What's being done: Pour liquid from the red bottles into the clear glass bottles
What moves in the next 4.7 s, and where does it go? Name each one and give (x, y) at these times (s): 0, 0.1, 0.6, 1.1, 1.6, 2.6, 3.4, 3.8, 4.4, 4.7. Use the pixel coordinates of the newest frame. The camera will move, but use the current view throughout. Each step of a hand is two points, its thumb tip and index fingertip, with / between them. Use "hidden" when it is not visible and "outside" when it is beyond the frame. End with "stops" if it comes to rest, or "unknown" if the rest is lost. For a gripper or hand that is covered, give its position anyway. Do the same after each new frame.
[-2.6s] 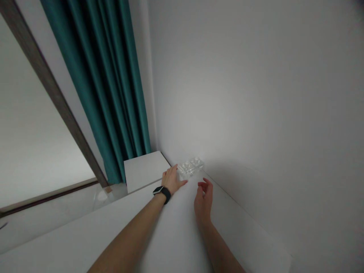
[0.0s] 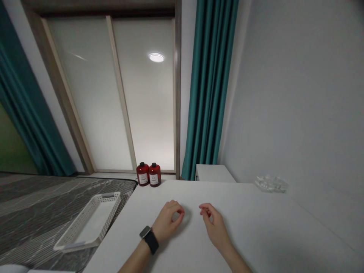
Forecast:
clear square glass bottle: (278, 184) (278, 184) (278, 184) (278, 184) (278, 184) (278, 184) (278, 184) (271, 181) (268, 188) (238, 198)
clear square glass bottle: (264, 183) (264, 183) (264, 183) (264, 183) (264, 183) (264, 183) (264, 183) (260, 180) (254, 186) (226, 196)
left hand: (182, 212)/(184, 217) (182, 215)/(184, 219) (182, 215)/(184, 220) (182, 217)/(184, 221) (182, 217)/(184, 220) (187, 222)/(188, 226) (246, 195)/(248, 186) (265, 185)/(256, 172) (256, 189)/(255, 179) (226, 200)/(227, 187)
right hand: (203, 209)/(199, 208) (203, 211)/(199, 210) (202, 212)/(198, 210) (201, 213)/(197, 209) (201, 213)/(197, 210) (201, 213)/(197, 211) (283, 200)/(276, 189) (281, 186)/(273, 175) (276, 192)/(264, 182) (248, 204)/(236, 192)

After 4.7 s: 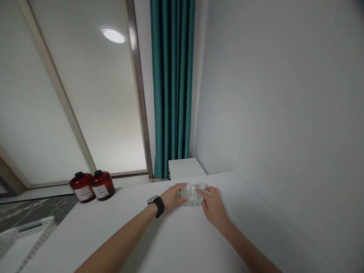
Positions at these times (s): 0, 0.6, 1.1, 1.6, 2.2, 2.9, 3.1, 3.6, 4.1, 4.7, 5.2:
clear square glass bottle: (200, 193) (101, 220) (90, 213) (86, 212) (87, 211) (87, 211) (87, 211) (85, 211) (77, 212) (77, 212) (80, 219)
clear square glass bottle: (188, 194) (84, 224) (73, 215) (67, 215) stops
left hand: (186, 199)/(189, 185) (76, 235)/(87, 211) (62, 227)/(69, 211) (59, 226)/(68, 206) (58, 226)/(67, 207) (66, 219)/(70, 204) (66, 216)/(70, 205) (66, 215)/(68, 205) (83, 223)/(89, 224) (74, 227)/(83, 222) (65, 223)/(71, 218)
right hand: (207, 199)/(196, 189) (113, 225)/(99, 220) (98, 217)/(84, 212) (92, 219)/(77, 213) (95, 215)/(81, 211) (98, 216)/(82, 211) (98, 216)/(82, 211) (89, 215)/(85, 206) (110, 224)/(100, 219) (104, 197)/(99, 196) (85, 213)/(83, 210)

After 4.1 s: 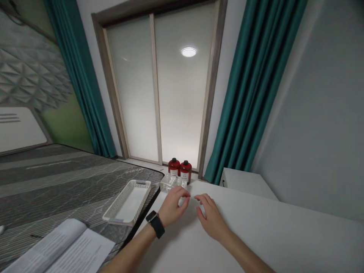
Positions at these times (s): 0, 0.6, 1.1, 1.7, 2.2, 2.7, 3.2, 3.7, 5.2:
clear square glass bottle: (180, 187) (180, 187) (182, 192) (184, 207) (189, 208) (216, 213) (224, 217) (228, 227) (248, 239)
red bottle with white label: (185, 172) (185, 172) (185, 172) (186, 173) (218, 208) (234, 237) (224, 250) (260, 226) (212, 215)
small black bottle cap: (186, 162) (186, 162) (186, 162) (186, 162) (220, 190) (236, 219) (224, 230) (268, 211) (214, 199)
left hand: (188, 197)/(190, 199) (178, 196)/(181, 195) (174, 191)/(175, 189) (189, 210)/(181, 197) (190, 216)/(186, 202) (215, 224)/(212, 205) (220, 229)/(216, 210) (218, 234)/(218, 214) (220, 229)/(216, 202)
right hand: (200, 208)/(194, 199) (191, 181)/(188, 180) (180, 188)/(179, 186) (182, 169)/(189, 157) (217, 200)/(218, 188) (234, 242)/(235, 215) (249, 225)/(241, 217) (256, 221)/(267, 207) (239, 249)/(241, 206)

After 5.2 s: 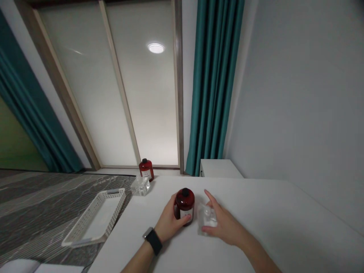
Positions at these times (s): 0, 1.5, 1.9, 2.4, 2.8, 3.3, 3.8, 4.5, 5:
clear square glass bottle: (207, 219) (218, 216) stops
red bottle with white label: (184, 208) (191, 214) (192, 214) (192, 215) (193, 215) (192, 214) (188, 211) (184, 206) (184, 205)
small black bottle cap: (185, 193) (207, 211) (209, 212) (210, 213) (211, 214) (212, 214) (215, 208) (221, 198) (230, 201)
left hand: (189, 218)/(185, 194) (192, 225)/(192, 202) (193, 226)/(192, 201) (194, 226)/(192, 201) (194, 226)/(193, 202) (193, 226)/(193, 202) (189, 222)/(186, 197) (187, 214)/(182, 194) unknown
right hand: (206, 231)/(207, 193) (211, 217)/(206, 212) (211, 217)/(207, 207) (213, 219)/(208, 210) (213, 219)/(208, 210) (210, 216)/(208, 211) (216, 211)/(215, 207) (221, 200)/(223, 196) (230, 204)/(228, 194)

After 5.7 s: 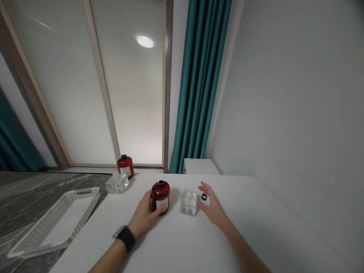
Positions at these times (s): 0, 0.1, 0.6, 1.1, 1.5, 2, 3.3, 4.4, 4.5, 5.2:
clear square glass bottle: (189, 202) (188, 202) (182, 213) (178, 216) (174, 228) (173, 227) (176, 216) (178, 219) stops
clear bottle top with white stem: (189, 193) (189, 193) (187, 205) (183, 211) (180, 220) (178, 219) (179, 209) (182, 209) stops
left hand: (163, 205)/(159, 189) (163, 205)/(159, 188) (152, 200)/(151, 190) (175, 222)/(173, 202) (183, 227)/(186, 215) (182, 225)/(184, 218) (174, 229)/(175, 201) (178, 233)/(177, 206) stops
right hand: (199, 200)/(201, 184) (192, 207)/(196, 186) (188, 220)/(191, 192) (187, 231)/(188, 194) (185, 244)/(181, 201) (182, 244)/(181, 200) (185, 228)/(185, 196) (185, 219)/(184, 194) stops

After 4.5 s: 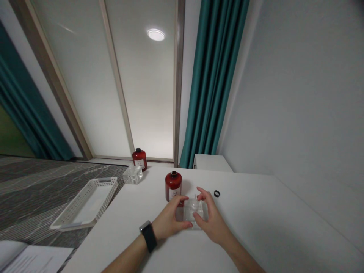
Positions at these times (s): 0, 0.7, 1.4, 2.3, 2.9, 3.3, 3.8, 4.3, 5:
clear bottle top with white stem: (195, 204) (196, 205) (201, 201) (211, 196) (212, 196) (218, 193) (231, 191) (229, 191) (227, 198)
right hand: (197, 214)/(197, 189) (197, 214)/(197, 189) (200, 205)/(200, 190) (211, 196)/(215, 192) (213, 195)/(217, 193) (219, 191)/(221, 190) (234, 186)/(238, 186) (227, 189)/(232, 185) (224, 198)/(223, 191)

